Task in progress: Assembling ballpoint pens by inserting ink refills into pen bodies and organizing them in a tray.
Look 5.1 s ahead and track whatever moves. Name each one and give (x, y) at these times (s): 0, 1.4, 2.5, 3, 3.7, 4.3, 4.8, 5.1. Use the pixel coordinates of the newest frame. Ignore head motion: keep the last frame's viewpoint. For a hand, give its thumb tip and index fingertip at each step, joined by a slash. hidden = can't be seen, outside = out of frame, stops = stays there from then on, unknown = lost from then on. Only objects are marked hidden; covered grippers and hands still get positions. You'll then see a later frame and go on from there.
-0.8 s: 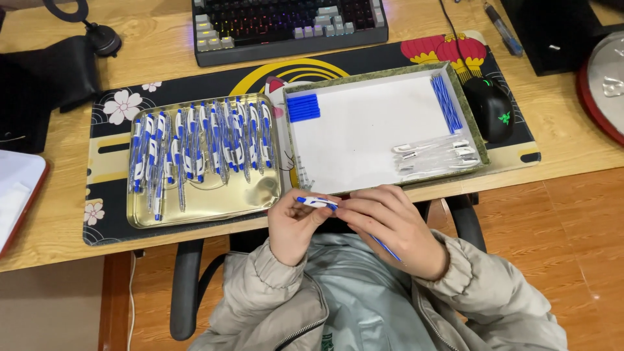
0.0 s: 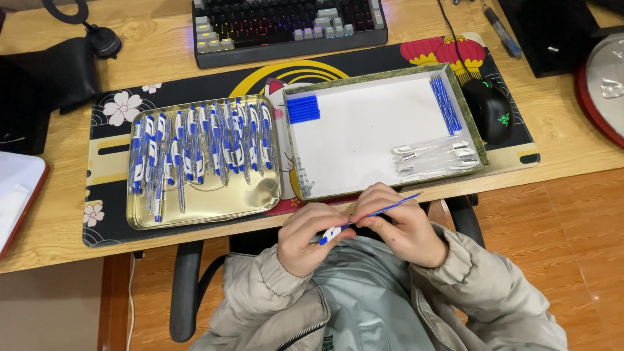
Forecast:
clear pen barrel with white clip: (334, 232) hidden hidden hidden hidden (338, 221) (343, 227) (348, 227)
blue ink refill: (387, 208) (493, 117) (494, 121) (488, 118) (490, 116) (455, 161) (412, 217) (431, 176)
blue pen push button: (323, 241) (338, 208) (342, 203) (347, 209) (355, 208) (355, 213) (363, 219) (417, 145)
left hand: (355, 227)/(348, 218) (335, 211)/(347, 212) (339, 210)/(348, 212) (342, 214)/(347, 227) (348, 214)/(360, 217) (353, 220)/(354, 217) (358, 231)/(361, 228) (352, 227)/(366, 227)
right hand: (361, 217)/(351, 220) (482, 97)/(477, 86) (482, 101)/(488, 81) (473, 100)/(475, 80) (472, 98)/(473, 81) (405, 191)/(394, 182) (363, 216)/(355, 218) (416, 155)/(406, 145)

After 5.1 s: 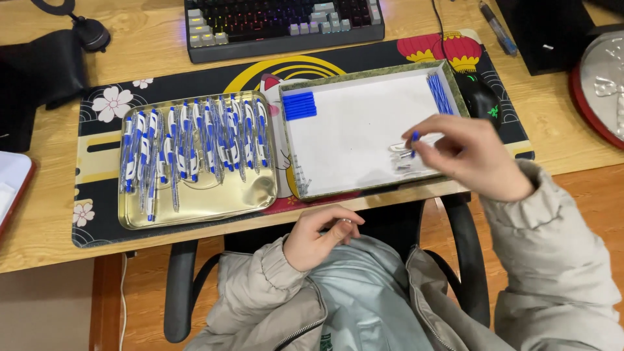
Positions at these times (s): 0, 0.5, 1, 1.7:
blue ink refill: (427, 171) (448, 124) (449, 130) hidden
blue pen push button: (414, 139) (431, 125) (432, 131) (423, 93)
right hand: (413, 149)/(403, 139) (436, 130)/(429, 122) (435, 137)/(431, 133) (423, 96)/(424, 97)

